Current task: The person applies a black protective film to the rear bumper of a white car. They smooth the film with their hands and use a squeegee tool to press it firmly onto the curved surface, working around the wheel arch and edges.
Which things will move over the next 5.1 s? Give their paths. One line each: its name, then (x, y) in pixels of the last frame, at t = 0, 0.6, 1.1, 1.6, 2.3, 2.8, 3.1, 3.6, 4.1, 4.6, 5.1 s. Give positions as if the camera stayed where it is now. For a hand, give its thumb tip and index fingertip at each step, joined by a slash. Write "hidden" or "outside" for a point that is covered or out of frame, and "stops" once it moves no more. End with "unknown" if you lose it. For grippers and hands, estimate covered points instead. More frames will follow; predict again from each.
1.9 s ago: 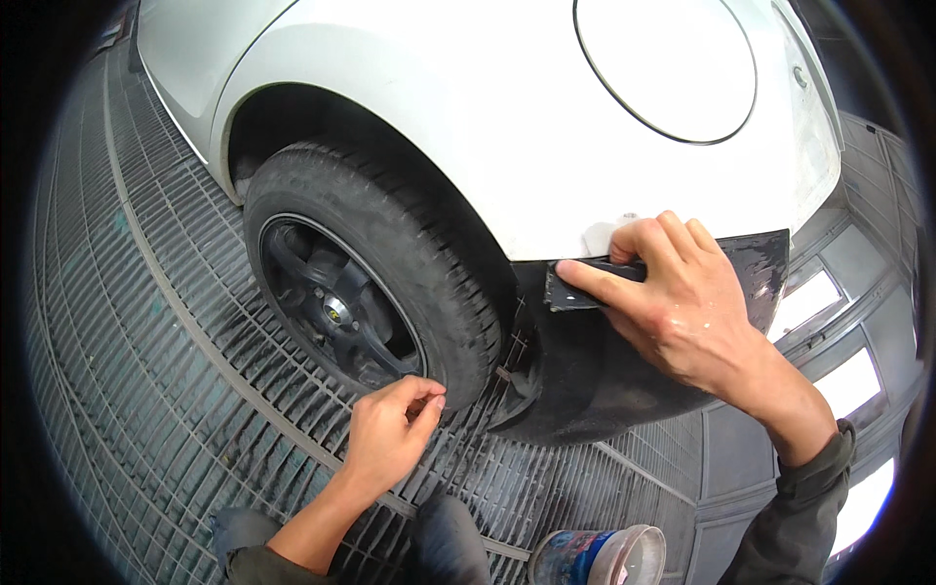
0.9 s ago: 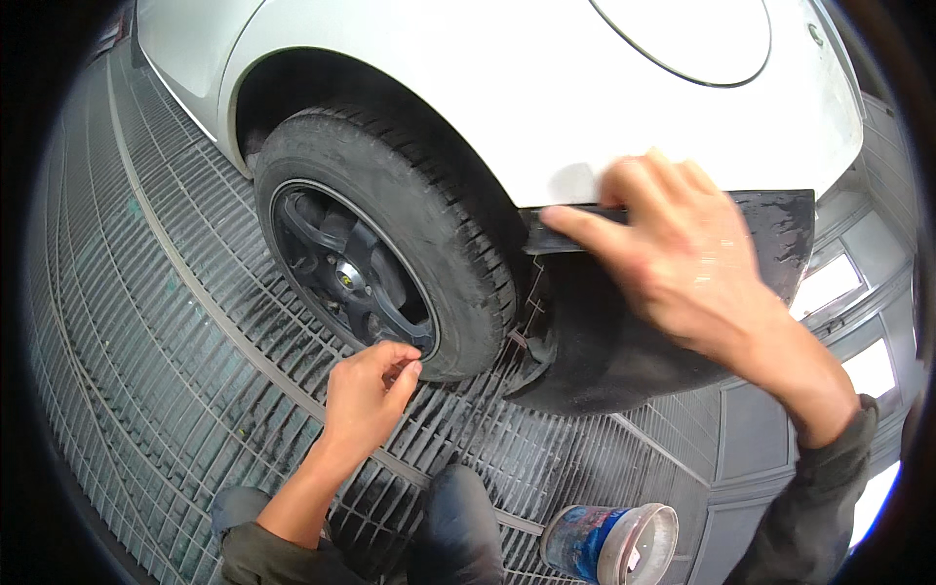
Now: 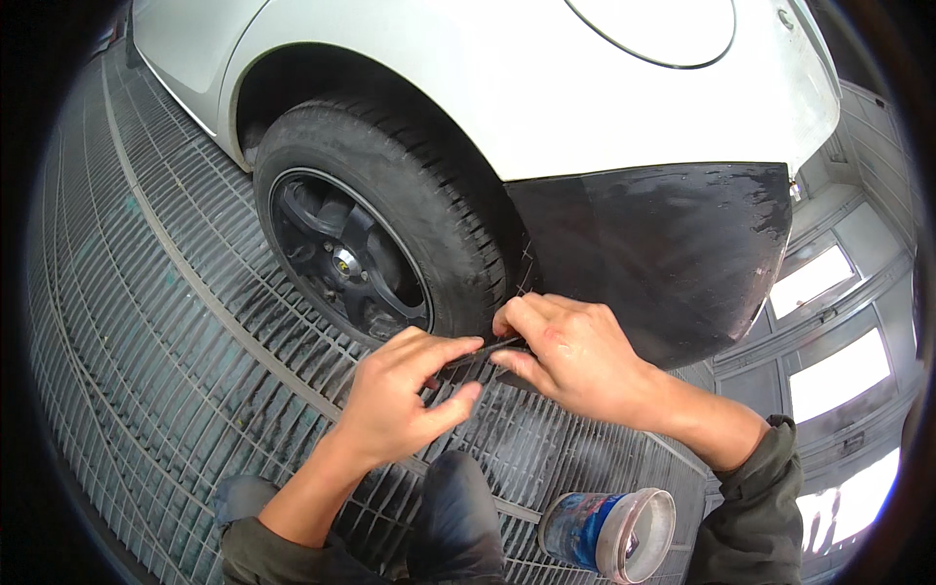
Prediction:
folded black sandpaper sheet: (490, 352) (519, 335) (510, 324) (500, 357) (523, 357) (542, 366) (649, 212) (643, 214) stops
left hand: (471, 388)/(475, 345) (478, 382)/(492, 391) (492, 366)/(483, 356) (483, 349)/(484, 330) (486, 372)/(488, 375) (492, 362)/(497, 357) (468, 348)/(469, 336) (454, 347)/(455, 341) (445, 338)/(444, 333) (439, 338)/(438, 332) (436, 337)/(436, 333)
right hand: (495, 361)/(504, 325) (518, 348)/(486, 293) (483, 316)/(480, 302) (500, 352)/(482, 335) (508, 382)/(492, 360) (573, 362)/(517, 344) (619, 233)/(585, 189) (619, 231)/(585, 189) (612, 229)/(579, 194) (616, 230)/(583, 192) (620, 227)/(583, 193)

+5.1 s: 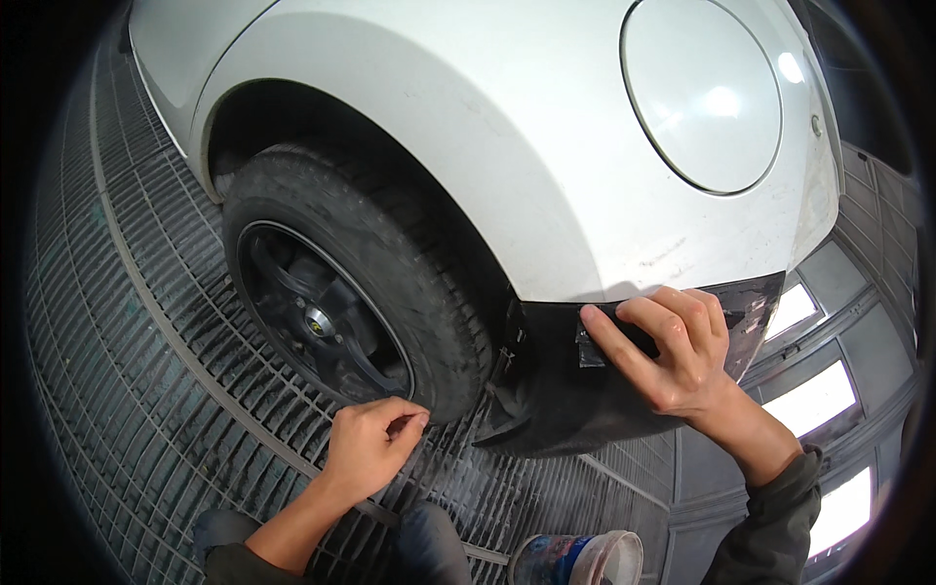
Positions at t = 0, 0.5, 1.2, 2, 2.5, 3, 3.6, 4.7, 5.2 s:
folded black sandpaper sheet: (646, 333) (627, 336) (633, 334) (642, 332) (626, 326) (579, 332) (436, 407) (452, 428) (478, 427)
left hand: (421, 419)/(419, 414) (412, 414)/(409, 411) (413, 409)/(412, 405) (420, 413)/(418, 408) (419, 418)/(415, 412) (421, 418)/(425, 416) (379, 387)/(381, 387) (438, 448)/(417, 426) (484, 487)/(479, 444)
right hand: (624, 336)/(596, 307) (612, 349)/(583, 301) (614, 340)/(590, 305) (624, 348)/(586, 306) (614, 343)/(590, 297) (558, 350)/(542, 306) (504, 439)/(479, 399) (482, 423)/(487, 407) (502, 409)/(488, 399)

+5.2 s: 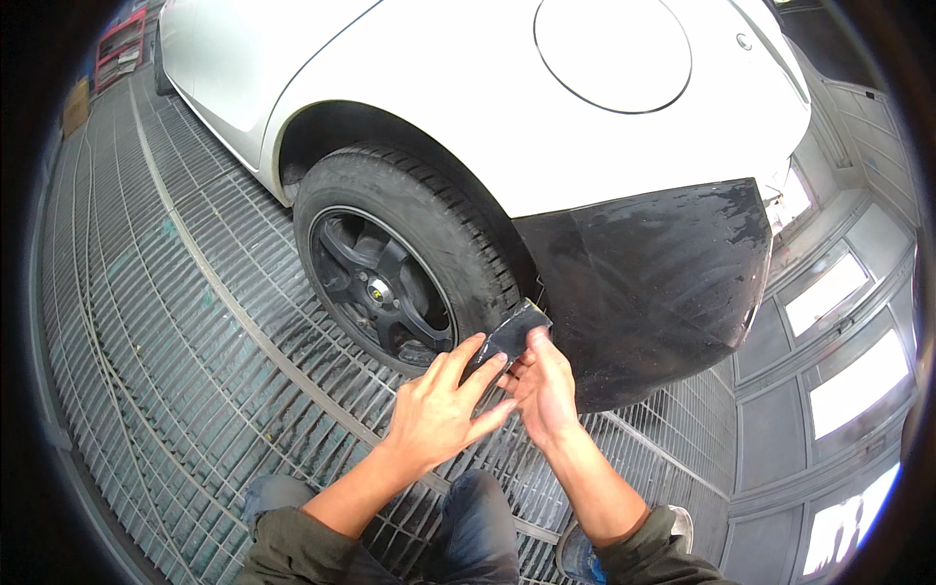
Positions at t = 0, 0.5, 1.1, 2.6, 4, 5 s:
folded black sandpaper sheet: (502, 347) (496, 352) (517, 379) (553, 376) (616, 241) (596, 238)
left hand: (508, 405)/(501, 357) (476, 360)/(467, 347) (481, 355)/(481, 347) (502, 358)/(506, 350) (476, 351)/(476, 328) (462, 348)/(465, 327)
right hand: (522, 331)/(512, 326) (510, 344)/(510, 336) (495, 366)/(494, 351) (525, 373)/(506, 355) (622, 280)/(568, 228) (601, 273)/(555, 223)

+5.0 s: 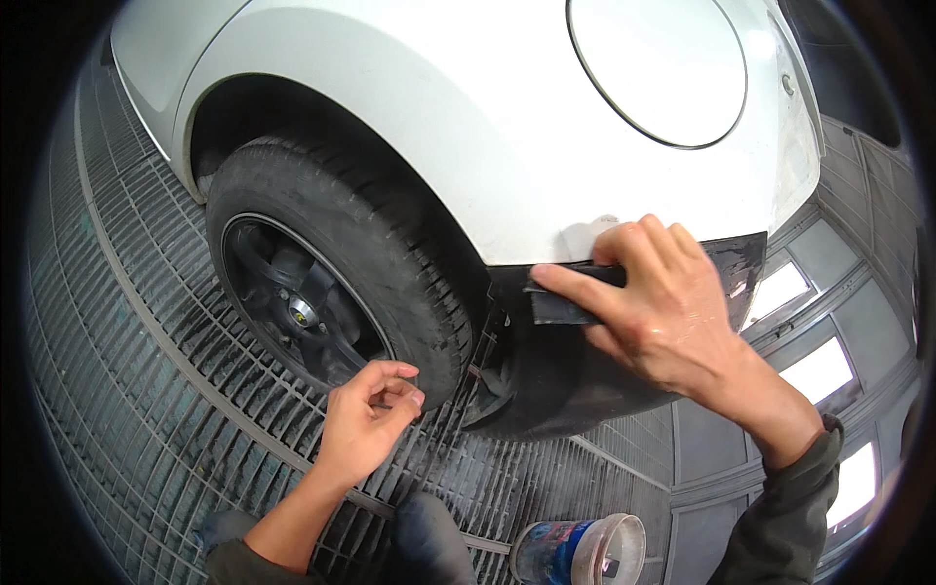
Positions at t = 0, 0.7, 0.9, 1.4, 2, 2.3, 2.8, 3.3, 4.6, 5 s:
folded black sandpaper sheet: (592, 292) (617, 284) (613, 284) (589, 282) (578, 282) (561, 283) (548, 285) (555, 294) (568, 401) (569, 438)
left hand: (411, 398)/(412, 372) (430, 395)/(423, 371) (426, 400)/(420, 374) (429, 404)/(422, 376) (419, 397)/(412, 373) (420, 400)/(412, 372) (421, 399)/(413, 371) (413, 403)/(408, 380) (477, 380)/(497, 352) (459, 325)/(494, 303)
right hand: (592, 332)/(544, 271) (613, 312)/(577, 261) (609, 310)/(550, 261) (595, 306)/(548, 260) (584, 300)/(537, 257) (569, 301)/(528, 256) (556, 299)/(508, 256) (560, 306)/(514, 266) (569, 424)/(542, 386) (564, 463)/(548, 425)

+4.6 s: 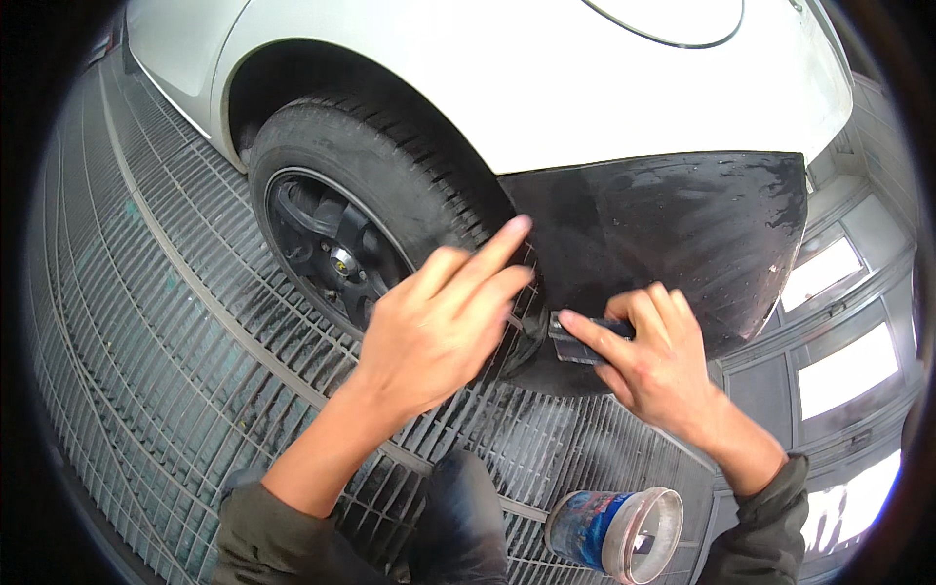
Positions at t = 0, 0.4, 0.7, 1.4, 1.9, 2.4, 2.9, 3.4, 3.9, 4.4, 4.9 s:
folded black sandpaper sheet: (600, 338) (604, 385) (573, 359) (542, 356) (574, 374) (555, 370) (568, 359) (609, 330) (636, 211) (637, 210) (637, 234)
left hand: (497, 306)/(516, 273) (479, 249)/(510, 222) (489, 324)/(492, 293) (469, 319)/(466, 337) (563, 403)/(561, 350) (547, 381)/(541, 361) (534, 356)/(534, 338) (547, 322)/(549, 303) (537, 258)/(538, 256) (538, 235)/(533, 239) (514, 223)/(529, 234)
right hand: (602, 366)/(570, 317) (599, 414)/(580, 368) (549, 380)/(567, 324) (569, 407)/(573, 346) (579, 377)/(576, 353) (561, 348)/(546, 328) (556, 377)/(550, 335) (605, 364)/(558, 305) (641, 230)/(586, 188) (645, 229)/(583, 189) (640, 250)/(578, 213)

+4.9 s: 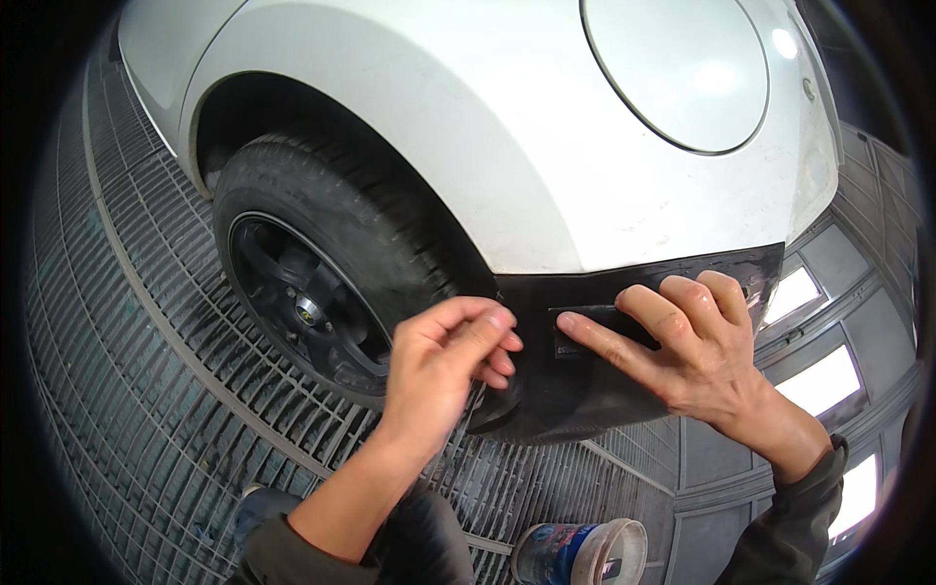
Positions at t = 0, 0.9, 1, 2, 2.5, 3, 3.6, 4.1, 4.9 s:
folded black sandpaper sheet: (623, 331) (601, 302) (605, 300) (592, 295) (629, 294) stops
left hand: (502, 312)/(514, 319) (470, 386)/(469, 330) (473, 385)/(469, 331) (470, 391)/(462, 341) (473, 385)/(462, 338) (473, 384)/(462, 341) (453, 381)/(441, 337) (434, 372)/(420, 332) (433, 372)/(416, 333)
right hand: (623, 341)/(569, 312) (608, 313)/(564, 272) (609, 313)/(567, 269) (592, 307)/(541, 268) (624, 308)/(570, 268) (617, 305)/(562, 263) (612, 309)/(556, 265) (615, 302)/(563, 259) (618, 301)/(566, 258)

